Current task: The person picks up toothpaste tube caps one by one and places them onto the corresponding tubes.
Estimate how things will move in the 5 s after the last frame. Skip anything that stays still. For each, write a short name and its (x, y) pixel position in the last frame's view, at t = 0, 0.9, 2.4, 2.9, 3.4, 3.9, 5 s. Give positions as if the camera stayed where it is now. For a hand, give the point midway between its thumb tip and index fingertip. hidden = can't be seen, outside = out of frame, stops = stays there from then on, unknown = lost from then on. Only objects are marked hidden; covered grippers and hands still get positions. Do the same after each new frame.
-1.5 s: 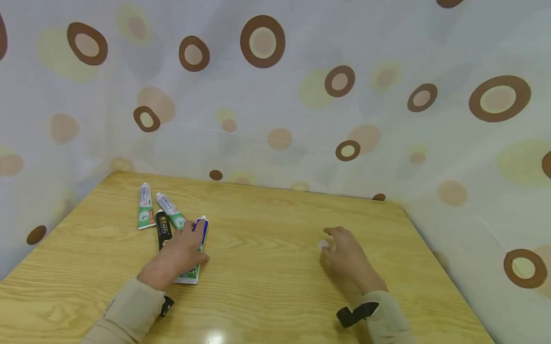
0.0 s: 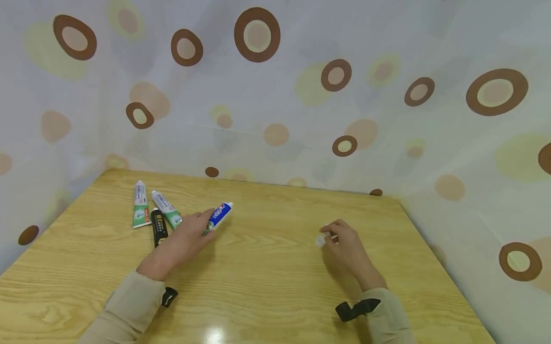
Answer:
blue and green toothpaste tube: (209, 224) (229, 214) (255, 222) stops
small white cap: (326, 234) (308, 228) (290, 221) (290, 223) (293, 225) stops
left hand: (224, 218) (243, 210) (265, 223) stops
right hand: (326, 232) (312, 223) (298, 218) (298, 219) (295, 220) (300, 221) (303, 218)

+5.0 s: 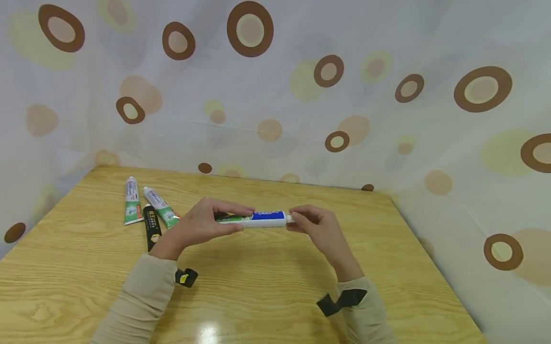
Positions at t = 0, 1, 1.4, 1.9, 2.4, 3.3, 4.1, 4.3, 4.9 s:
blue and green toothpaste tube: (251, 220) (251, 220) (251, 221) (251, 220) (252, 220) (257, 211) (260, 202) stops
small white cap: (289, 219) (289, 219) (289, 219) (289, 219) (289, 219) (291, 210) (293, 204) (293, 203) (287, 202)
left hand: (256, 220) (257, 219) (256, 220) (256, 219) (257, 220) (263, 212) (255, 200) stops
right hand: (296, 213) (295, 214) (294, 215) (296, 215) (295, 215) (298, 207) (300, 200) (300, 199) (294, 197)

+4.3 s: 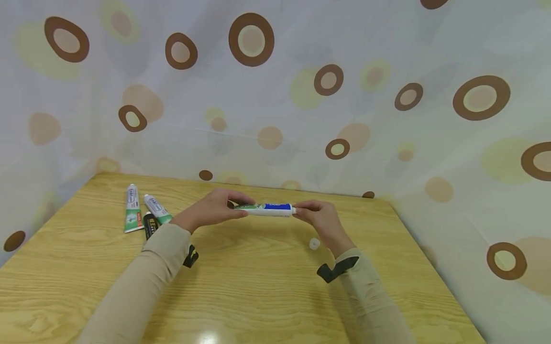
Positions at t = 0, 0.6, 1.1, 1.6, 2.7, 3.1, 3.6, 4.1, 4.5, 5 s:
black toothpaste tube: (151, 227) (151, 227) (151, 227) (151, 227) (151, 227) (151, 227) (151, 227) (151, 227) (151, 227) (152, 254)
left hand: (259, 208) (258, 208) (256, 207) (256, 209) (247, 198) (237, 203) (220, 208) (200, 211) (187, 218) (175, 236)
right hand: (301, 206) (295, 204) (291, 197) (292, 200) (305, 199) (315, 205) (323, 217) (326, 224) (323, 229) (322, 234)

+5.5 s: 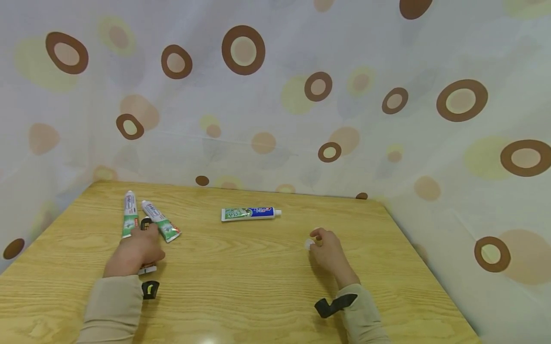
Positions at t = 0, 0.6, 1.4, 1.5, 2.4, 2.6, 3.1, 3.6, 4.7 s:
black toothpaste tube: (146, 235) (139, 222) (157, 215) (160, 213) (187, 217) (193, 219) (203, 221) (209, 222) (230, 219)
wide white cap: (308, 245) (309, 245) (309, 243) (310, 242) (306, 239) (305, 238) (303, 237) (302, 236) (281, 226)
right hand: (316, 238) (315, 238) (311, 237) (310, 237) (307, 234) (306, 234) (304, 232) (302, 230) (286, 221)

